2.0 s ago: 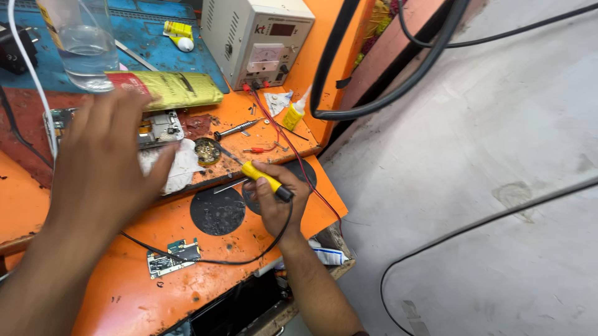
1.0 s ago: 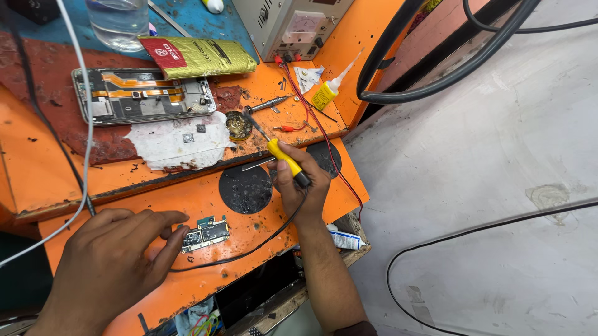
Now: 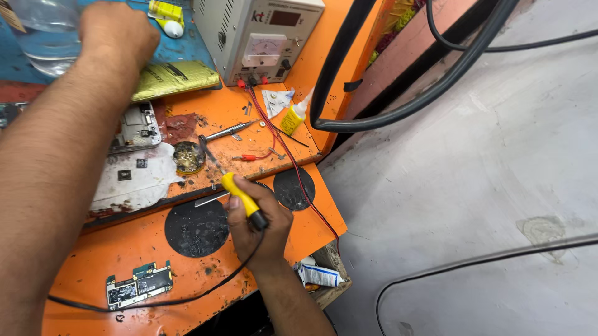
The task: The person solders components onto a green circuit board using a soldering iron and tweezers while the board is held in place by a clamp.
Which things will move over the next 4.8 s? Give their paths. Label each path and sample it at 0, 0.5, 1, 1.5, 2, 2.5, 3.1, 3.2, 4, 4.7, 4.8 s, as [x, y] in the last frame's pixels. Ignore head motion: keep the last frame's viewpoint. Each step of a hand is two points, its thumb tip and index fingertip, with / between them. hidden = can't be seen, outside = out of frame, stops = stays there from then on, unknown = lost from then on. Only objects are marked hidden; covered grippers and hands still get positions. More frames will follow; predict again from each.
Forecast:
yellow-handled soldering iron: [233, 187] [289, 192] [267, 217] [267, 272] [239, 294] [246, 296] [237, 305] [237, 305] [226, 310] [219, 313] [224, 310]
curved metal tweezers: hidden hidden [73, 235] [110, 248] [86, 241] [90, 246] [80, 258] [62, 267] [131, 309] stops
small green circuit board: [140, 285] [140, 285] [140, 285] [140, 285] [140, 285] [140, 285] [140, 285] [140, 285] [145, 259] stops
left hand: [130, 51]/[131, 48] [166, 108]/[155, 102] [126, 249]/[96, 224] [163, 259]/[141, 234] [151, 250]/[123, 231] [156, 254]/[126, 234] [150, 263]/[130, 244] [143, 269]/[128, 254] [171, 298]/[163, 262] [173, 300]/[163, 268] [174, 300]/[163, 268]
right hand: [235, 200]/[237, 180] [318, 189]/[297, 189] [274, 226]/[271, 207] [266, 280]/[276, 261] [240, 294]/[246, 284] [247, 297]/[254, 287] [237, 310]/[243, 297] [237, 308]/[243, 297] [227, 314]/[233, 300] [219, 317]/[222, 305] [223, 314]/[228, 301]

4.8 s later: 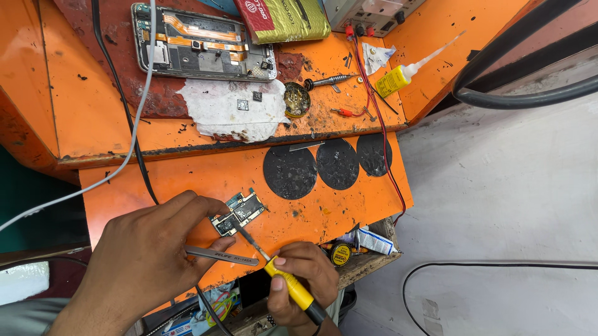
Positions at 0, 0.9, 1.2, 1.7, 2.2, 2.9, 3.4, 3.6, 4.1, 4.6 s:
yellow-handled soldering iron: [277, 269] [277, 268] [272, 271] [271, 270] [277, 267] [273, 272] [273, 271] [270, 274] [270, 274] [266, 276]
curved metal tweezers: [205, 253] [204, 254] [203, 253] [203, 250] [205, 250] [206, 250] [200, 236] [196, 239] [190, 230] [187, 226]
small green circuit board: [238, 213] [237, 213] [237, 213] [233, 210] [232, 209] [222, 215] [216, 218] stops
left hand: [226, 246]/[218, 212] [225, 247]/[216, 215] [226, 247]/[215, 216] [228, 250]/[216, 221] [229, 250]/[219, 220] [207, 262]/[223, 188] [213, 255]/[206, 195] [206, 254]/[209, 198] [216, 255]/[207, 198] [216, 258]/[196, 206]
right hand: [276, 272]/[281, 261] [277, 272]/[282, 258] [275, 276]/[278, 262] [274, 275]/[277, 261] [277, 270]/[281, 256] [275, 276]/[277, 262] [273, 276]/[276, 262] [272, 279]/[275, 264] [272, 280]/[275, 265] [266, 283]/[270, 268]

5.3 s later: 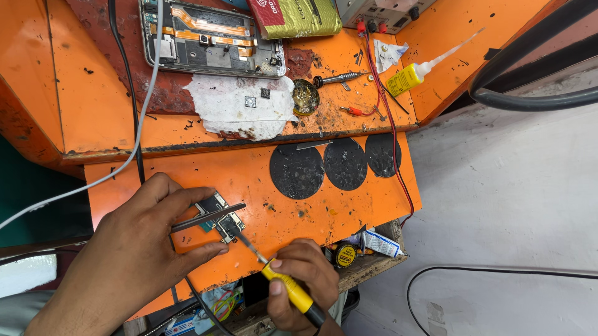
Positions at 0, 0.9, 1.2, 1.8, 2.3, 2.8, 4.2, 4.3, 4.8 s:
left hand: [221, 254]/[202, 204] [219, 256]/[205, 202] [216, 258]/[204, 204] [222, 256]/[206, 202] [221, 256]/[205, 202] [221, 256]/[207, 202] [219, 253]/[209, 194] stops

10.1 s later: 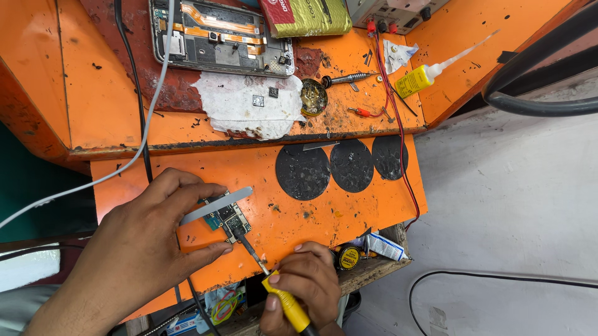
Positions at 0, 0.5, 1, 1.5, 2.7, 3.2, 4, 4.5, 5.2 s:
curved metal tweezers: [200, 213] [199, 214] [199, 213] [199, 213] [199, 215] [199, 216] [198, 215] [198, 215] [189, 206]
small green circuit board: [227, 216] [227, 217] [227, 216] [228, 216] [228, 217] [228, 218] [226, 217] [226, 218] [217, 209]
left hand: [230, 254]/[215, 194] [229, 253]/[216, 193] [229, 253]/[216, 193] [228, 252]/[219, 192] [228, 254]/[219, 194] [228, 255]/[219, 193] [227, 255]/[219, 193] [229, 255]/[218, 193] [216, 247]/[207, 184]
right hand: [273, 286]/[276, 278] [276, 288]/[280, 278] [274, 290]/[276, 282] [274, 292]/[276, 282] [282, 288]/[282, 282] [285, 286]/[288, 276] [279, 287]/[281, 278] [281, 288]/[285, 278] [267, 283]/[272, 269]

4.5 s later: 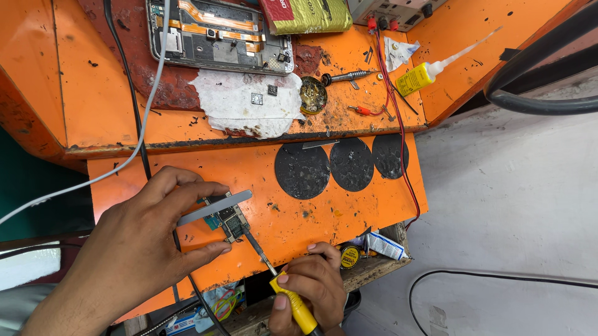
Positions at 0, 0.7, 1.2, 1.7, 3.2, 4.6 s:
yellow-handled soldering iron: [281, 284] [267, 274] [174, 233] [183, 188] [186, 169] [180, 175]
curved metal tweezers: [198, 214] [189, 205] [161, 94] [151, 96] stops
small green circuit board: [226, 217] [217, 207] [98, 156] stops
left hand: [229, 254]/[218, 191] [216, 246]/[207, 182] [128, 121]/[144, 108] [194, 304]/[197, 279] [223, 239]/[210, 205] [218, 232]/[214, 214]
right hand: [281, 287]/[285, 276] [267, 282]/[272, 268] [171, 243]/[173, 230] [182, 194]/[182, 179] [191, 171]/[187, 159] [181, 178]/[178, 164]

